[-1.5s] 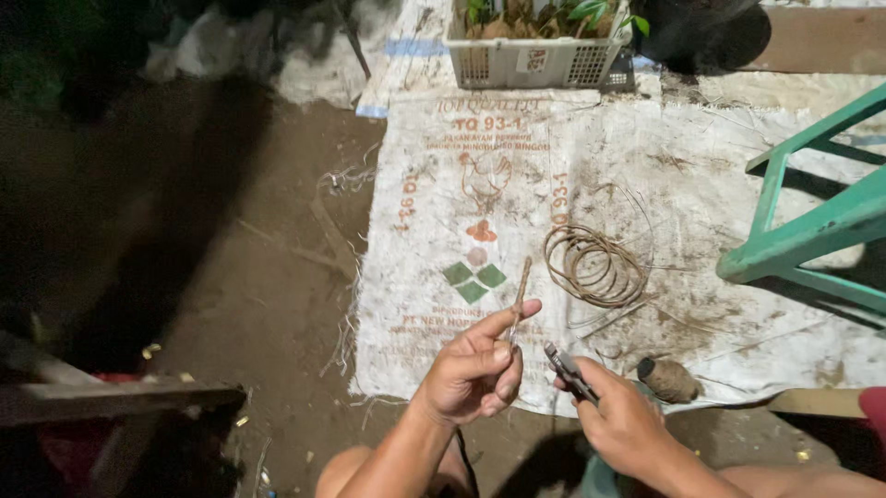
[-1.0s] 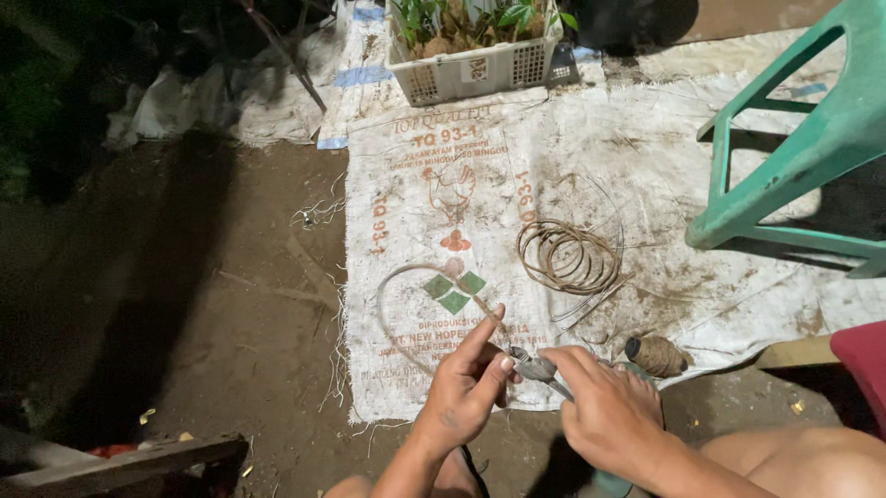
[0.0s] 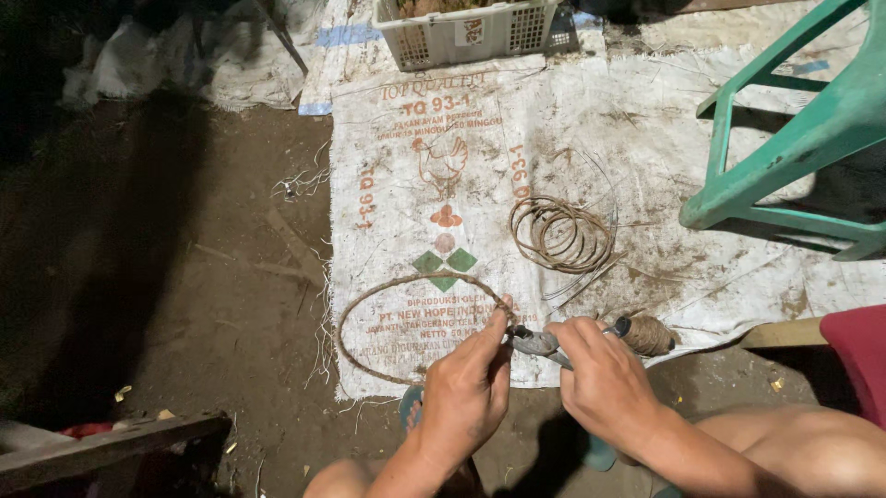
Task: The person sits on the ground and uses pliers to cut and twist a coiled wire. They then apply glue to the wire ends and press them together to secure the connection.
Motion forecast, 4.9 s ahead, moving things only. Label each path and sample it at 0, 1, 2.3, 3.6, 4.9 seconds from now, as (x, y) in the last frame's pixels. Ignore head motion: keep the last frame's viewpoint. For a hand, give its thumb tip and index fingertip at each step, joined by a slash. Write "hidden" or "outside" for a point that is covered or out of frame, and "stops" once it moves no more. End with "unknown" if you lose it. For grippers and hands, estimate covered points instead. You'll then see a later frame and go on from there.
twine-wrapped wire loop: (424, 329) (430, 326) (444, 314) (441, 313) (505, 329)
gray metal pliers: (551, 347) (553, 352) (553, 359) (562, 358) (585, 312)
left hand: (502, 357)/(503, 308) (498, 366)/(506, 313) (507, 364)/(508, 311) (504, 356)/(503, 302) (528, 385)/(536, 363)
right hand: (575, 364)/(552, 327) (571, 369)/(559, 344) (574, 371)/(546, 342) (576, 374)/(548, 356) (560, 328)/(563, 313)

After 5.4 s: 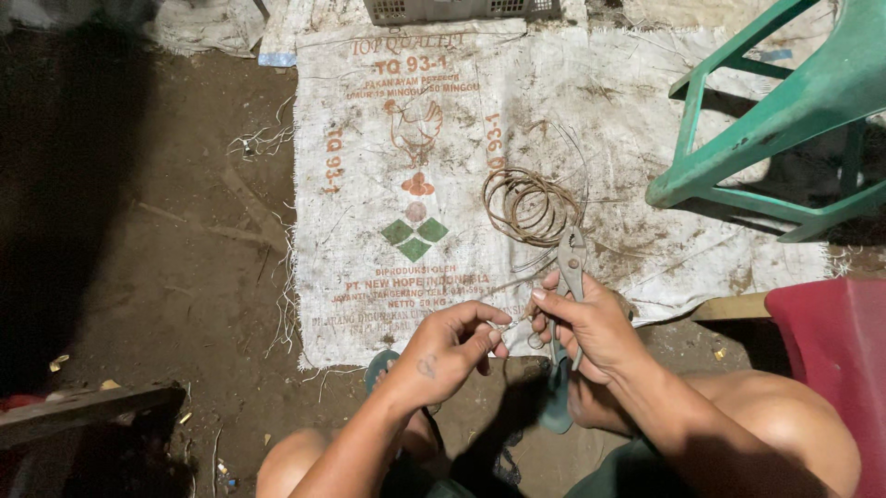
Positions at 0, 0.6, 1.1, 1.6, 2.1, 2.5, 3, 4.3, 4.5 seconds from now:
twine-wrapped wire loop: (509, 339) (498, 346) (508, 364) (520, 305) (484, 298) (491, 319) (486, 348) (487, 306) (498, 297)
gray metal pliers: (570, 281) (562, 278) (550, 301) (599, 247) outside outside hidden hidden hidden
left hand: (497, 333)/(508, 324) (471, 322)/(488, 311) (483, 318)/(504, 314) (453, 289)/(479, 298) (423, 266)/(449, 276) (452, 284)/(473, 301) (461, 301)/(478, 322) (408, 267)/(428, 256) (450, 290)/(444, 270)
right hand: (542, 295)/(547, 284) (533, 311)/(539, 297) (534, 324)/(544, 320) (569, 272)/(574, 271) outside outside unknown

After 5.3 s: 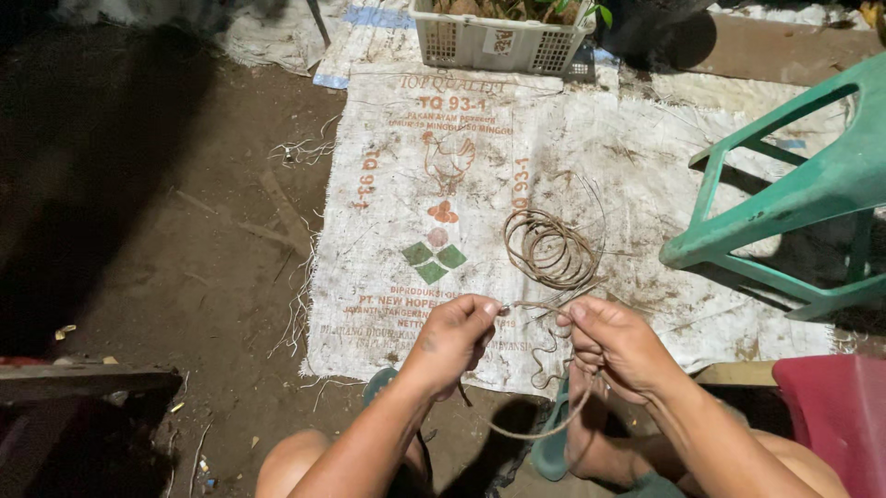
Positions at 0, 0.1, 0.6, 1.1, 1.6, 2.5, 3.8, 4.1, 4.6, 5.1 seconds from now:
twine-wrapped wire loop: (526, 368) (527, 369) (528, 363) (531, 361) (532, 363) (529, 359) (560, 344) (545, 290) (540, 295) (531, 315)
left hand: (494, 308)/(504, 318) (488, 307)/(497, 314) (487, 309)/(490, 309) (487, 311)/(493, 306) (486, 311)/(494, 305) (486, 308)/(491, 305) (505, 300)/(526, 310) (465, 274)/(491, 280) (443, 277)/(459, 303) (453, 271)/(473, 292)
right hand: (579, 309)/(565, 326) (582, 308)/(569, 324) (595, 321)/(576, 333) (596, 317)/(581, 327) (593, 314)/(577, 325) (590, 312)/(575, 324) (589, 279)/(572, 279) (624, 281)/(599, 280) (620, 279)/(601, 288) (605, 288)/(587, 299)

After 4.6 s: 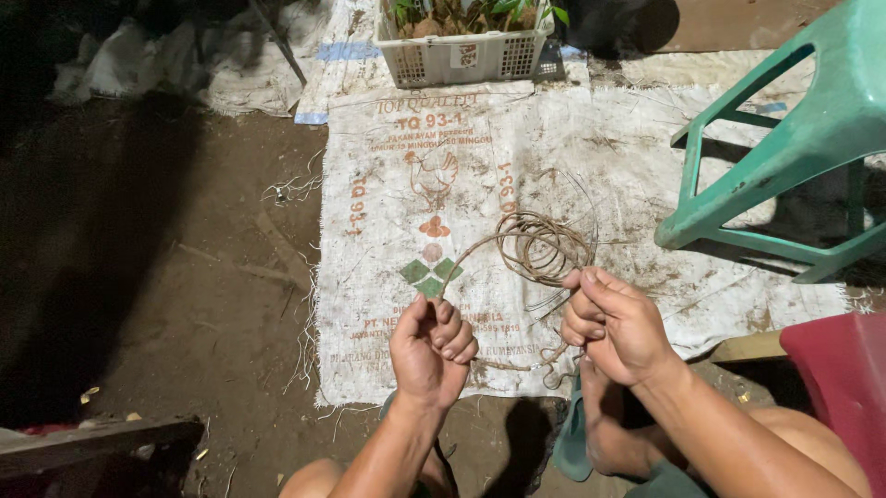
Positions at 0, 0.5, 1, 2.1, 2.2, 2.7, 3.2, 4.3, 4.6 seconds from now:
twine-wrapped wire loop: (515, 300) (507, 322) (510, 311) (495, 290) (497, 290) (491, 304) (499, 307) (503, 326) (509, 315)
left hand: (419, 296)/(437, 320) (425, 290)/(447, 307) (416, 291)/(436, 306) (401, 284)/(426, 294) (403, 283)/(425, 292) (401, 286)/(424, 297) (390, 280)/(436, 284) (423, 286)/(431, 300) (428, 295)/(446, 293)
right hand: (591, 273)/(574, 285) (577, 284)/(562, 297) (591, 286)/(582, 305) (580, 290)/(561, 300) (584, 288)/(567, 299) (578, 290)/(568, 304) (574, 285)/(559, 289) (575, 278)/(587, 315) (589, 268)/(593, 307)

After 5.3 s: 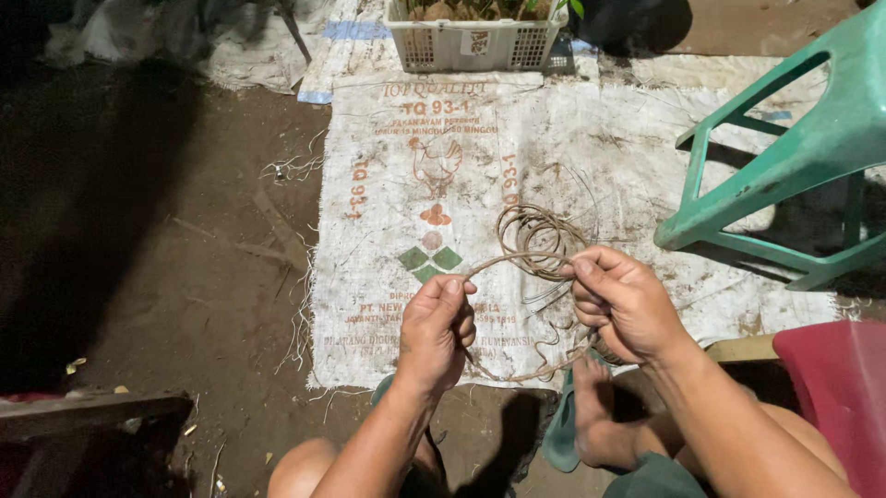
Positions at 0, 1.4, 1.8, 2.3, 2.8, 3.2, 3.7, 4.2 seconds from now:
twine-wrapped wire loop: (526, 317) (533, 294) (545, 244) (538, 266) (492, 314) (514, 342) (514, 352) (517, 361)
left hand: (451, 282)/(464, 290) (452, 279)/(467, 280) (460, 278)/(485, 266) (490, 302)/(498, 301) (487, 302)/(496, 310) (502, 323)/(509, 313) (499, 323)/(508, 322) (508, 347)/(533, 338)
right hand: (585, 261)/(570, 272) (582, 259)/(574, 264) (625, 220)/(612, 227) (602, 238)/(601, 222) (522, 317)/(511, 310) (544, 316)/(532, 312) (544, 316)/(534, 313) (547, 325)/(539, 319)

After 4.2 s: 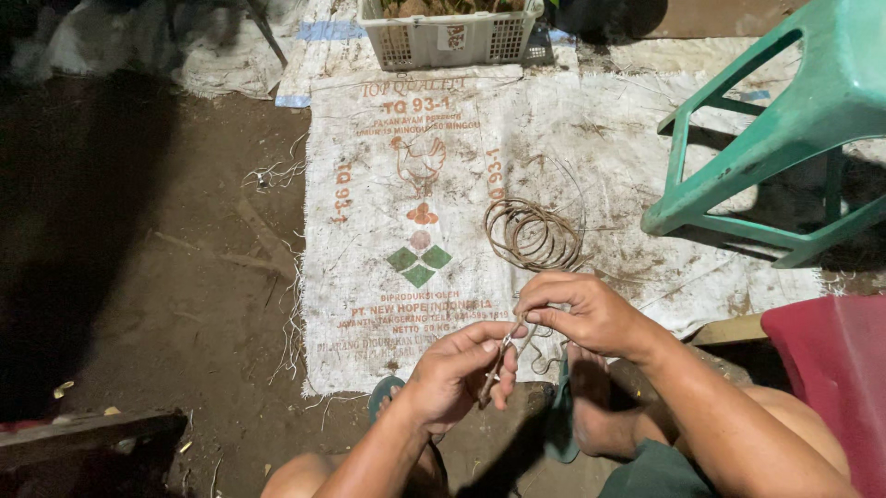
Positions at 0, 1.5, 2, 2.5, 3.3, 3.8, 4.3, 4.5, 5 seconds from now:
twine-wrapped wire loop: (504, 357) (426, 306) (416, 303) (445, 318) (459, 322) (495, 286) (511, 215) (751, 193) outside
small white glue bottle: hidden outside outside outside (514, 377) (527, 384) (728, 397) outside outside
left hand: (494, 343)/(518, 332) (480, 343)/(476, 300) (465, 335)/(459, 296) (488, 332)/(485, 289) (493, 344)/(485, 301) (512, 346)/(497, 293) (547, 270)/(528, 223) (739, 283)/(784, 245) outside
right hand: (532, 319)/(523, 314) (782, 389)/(814, 368) outside (885, 357)/outside (521, 388)/(511, 377) (540, 379)/(515, 380) (717, 415)/(701, 392) outside outside

